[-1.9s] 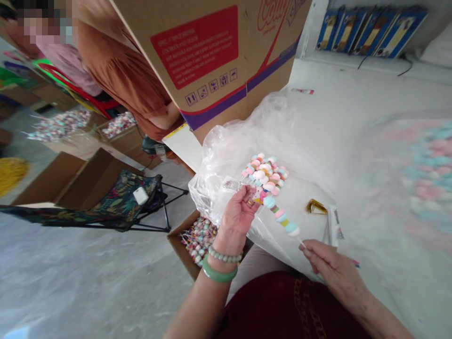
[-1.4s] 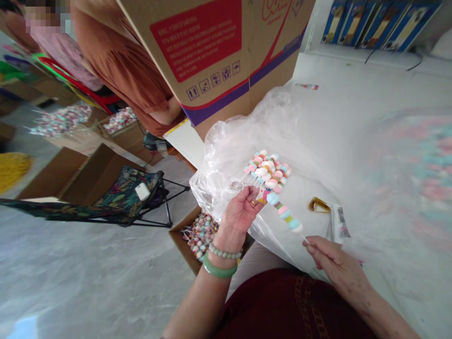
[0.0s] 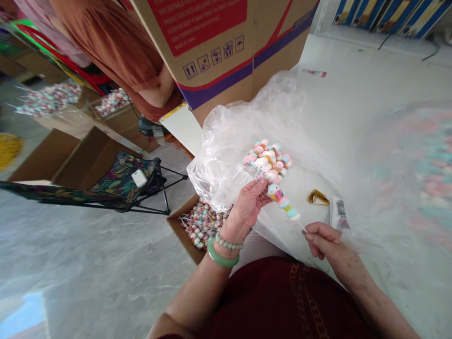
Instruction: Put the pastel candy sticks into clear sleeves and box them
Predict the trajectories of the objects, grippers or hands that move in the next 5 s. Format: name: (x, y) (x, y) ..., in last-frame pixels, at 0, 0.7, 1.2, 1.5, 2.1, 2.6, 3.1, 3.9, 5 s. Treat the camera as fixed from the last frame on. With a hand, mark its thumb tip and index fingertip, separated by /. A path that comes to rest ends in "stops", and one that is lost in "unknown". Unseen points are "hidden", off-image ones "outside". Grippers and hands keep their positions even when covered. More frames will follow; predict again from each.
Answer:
pastel candy stick with blue tip: (287, 205) (284, 205) (280, 203) (282, 206) (284, 205) (281, 204) (274, 203) (275, 205) (279, 202)
clear printed sleeve: (260, 181) (262, 179) (259, 176) (260, 177) (263, 177) (262, 179) (254, 180) (253, 177) (270, 191)
left hand: (267, 181)/(271, 181) (273, 187)/(275, 183) (267, 183)/(272, 180) (271, 185)/(273, 180) (276, 188)/(278, 184) (276, 190)/(278, 188) (262, 179)/(271, 180) (263, 180)/(270, 182) (277, 189)/(284, 193)
right hand: (305, 233)/(304, 240) (303, 235)/(300, 239) (298, 233)/(293, 236) (299, 232)/(297, 236) (300, 231)/(297, 232) (295, 229)/(293, 230) (289, 226)/(286, 228) (290, 229)/(286, 230) (292, 219)/(291, 223)

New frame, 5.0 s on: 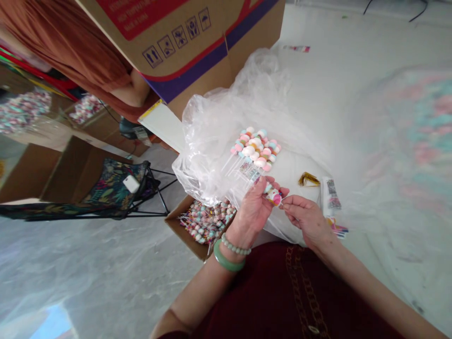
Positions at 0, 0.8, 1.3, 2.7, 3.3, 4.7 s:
pastel candy stick with blue tip: (267, 189) (262, 191) (263, 180) (271, 201) (278, 208) (288, 203)
clear printed sleeve: (257, 180) (254, 183) (260, 176) (270, 198) (279, 207) (289, 202)
left hand: (264, 176)/(271, 180) (258, 177)/(262, 176) (272, 182)/(271, 180) (289, 225)/(295, 215) (273, 226)/(268, 236) (288, 222)/(282, 232)
right hand: (281, 205)/(281, 209) (276, 209)/(275, 215) (284, 204)/(285, 188) (284, 221)/(283, 230) (301, 200)/(297, 195) (290, 224)/(290, 231)

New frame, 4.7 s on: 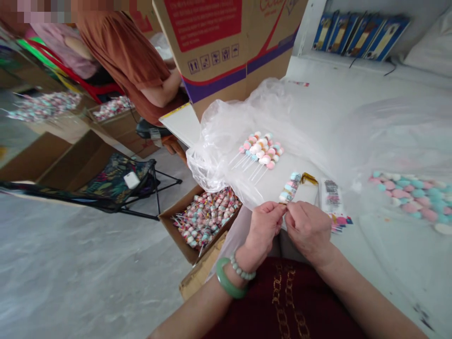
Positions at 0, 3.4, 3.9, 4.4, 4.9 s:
clear printed sleeve: hidden hidden (298, 208) (272, 202) (259, 188)
left hand: (289, 204)/(283, 217) (255, 208)/(259, 209) (307, 203)/(310, 208) (268, 188)/(269, 192) (258, 183)/(263, 187)

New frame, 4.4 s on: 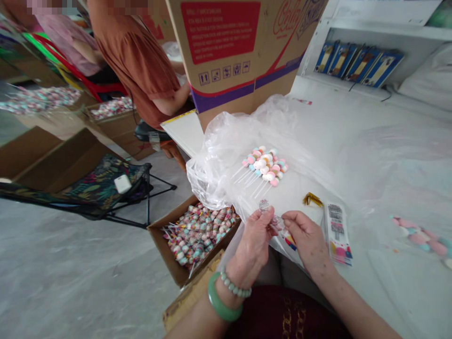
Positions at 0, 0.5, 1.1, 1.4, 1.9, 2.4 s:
clear printed sleeve: (278, 225) (265, 209) (245, 208) (245, 205) (255, 199) (261, 203)
pastel candy stick with pink tip: (279, 175) (279, 175) (277, 174) (288, 191) (290, 225) (287, 227)
left hand: (276, 209)/(275, 214) (265, 204)/(269, 207) (247, 201)/(249, 203) (243, 197)/(245, 198) (251, 191)/(252, 192) (260, 193)/(260, 196)
right hand: (285, 221)/(283, 222) (275, 215)/(272, 215) (268, 182)/(270, 185) (300, 219)/(300, 224) (315, 258)/(309, 260) (314, 260)/(307, 256)

